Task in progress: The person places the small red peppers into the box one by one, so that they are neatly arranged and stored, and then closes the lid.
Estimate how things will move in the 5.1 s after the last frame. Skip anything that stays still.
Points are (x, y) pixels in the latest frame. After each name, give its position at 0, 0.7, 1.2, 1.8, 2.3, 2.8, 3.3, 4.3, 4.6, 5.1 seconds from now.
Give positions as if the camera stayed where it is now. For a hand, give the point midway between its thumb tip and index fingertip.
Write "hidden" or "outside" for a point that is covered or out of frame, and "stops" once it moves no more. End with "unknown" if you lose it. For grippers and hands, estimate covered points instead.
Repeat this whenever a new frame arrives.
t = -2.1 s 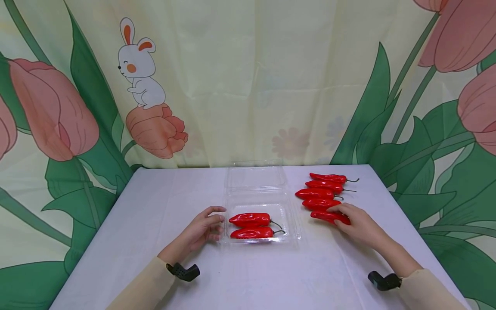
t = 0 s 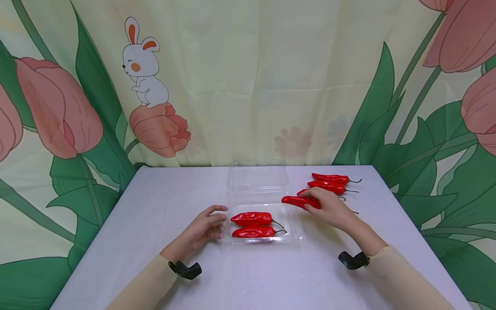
small red pepper: (301, 202) (289, 200) (281, 199) (273, 199) (266, 200) (262, 205) (256, 207) (253, 206) stops
right hand: (305, 205) (293, 202) (284, 202) (276, 201) (269, 200) (264, 204) (257, 207) (267, 205) (264, 202) (265, 201)

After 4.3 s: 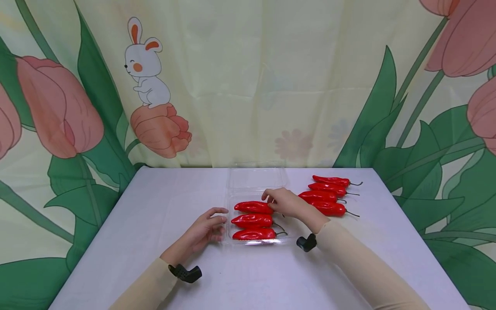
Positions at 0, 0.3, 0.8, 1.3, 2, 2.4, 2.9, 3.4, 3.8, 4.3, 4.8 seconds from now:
small red pepper: (326, 208) (326, 208) (326, 208) (326, 208) (326, 208) (326, 208) (326, 208) (325, 209) (334, 210) (341, 211) (338, 213)
right hand: (268, 207) (265, 204) (266, 203) (270, 202) (283, 202) (291, 202) (310, 205) (328, 210) (340, 213) (350, 214) (348, 217)

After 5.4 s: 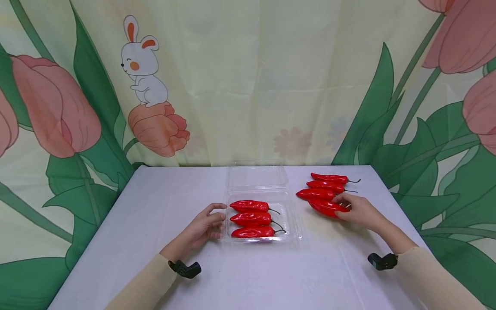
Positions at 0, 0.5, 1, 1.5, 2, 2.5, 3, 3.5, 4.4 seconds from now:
small red pepper: (329, 208) (325, 206) (322, 205) (318, 204) (311, 206) (304, 206) (294, 208) (285, 212) (264, 224)
right hand: (337, 211) (333, 209) (329, 208) (325, 207) (320, 208) (312, 208) (302, 209) (293, 213) (273, 225)

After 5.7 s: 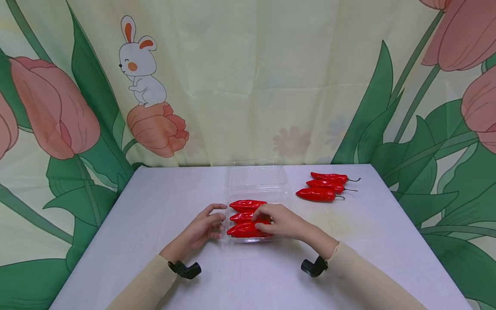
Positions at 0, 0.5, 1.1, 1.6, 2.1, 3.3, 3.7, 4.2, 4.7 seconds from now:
right hand: (257, 227) (258, 224) (264, 219) (270, 214) (275, 209) (295, 201) (303, 198) (313, 198) (316, 197)

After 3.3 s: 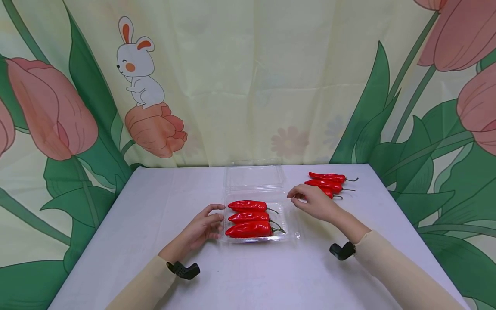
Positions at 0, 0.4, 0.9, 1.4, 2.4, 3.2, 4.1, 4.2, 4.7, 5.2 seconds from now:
small red pepper: (315, 193) (315, 193) (315, 193) (314, 193) (313, 198) (312, 196) (305, 190) (303, 190) (293, 195) (283, 197)
right hand: (293, 201) (301, 198) (311, 198) (314, 197) (314, 201) (313, 196) (306, 192) (304, 191) (294, 196) (285, 198)

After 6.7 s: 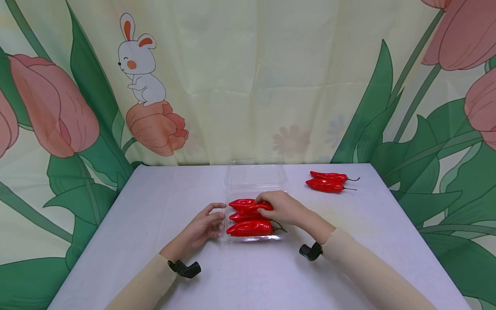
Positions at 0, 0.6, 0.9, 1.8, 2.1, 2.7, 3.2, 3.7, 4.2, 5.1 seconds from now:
small red pepper: (257, 209) (250, 213) (249, 214) (250, 219) stops
right hand: (259, 211) (251, 214) (249, 215) (251, 212) (255, 210) (263, 206) (271, 202) (281, 195) (290, 192) (309, 191)

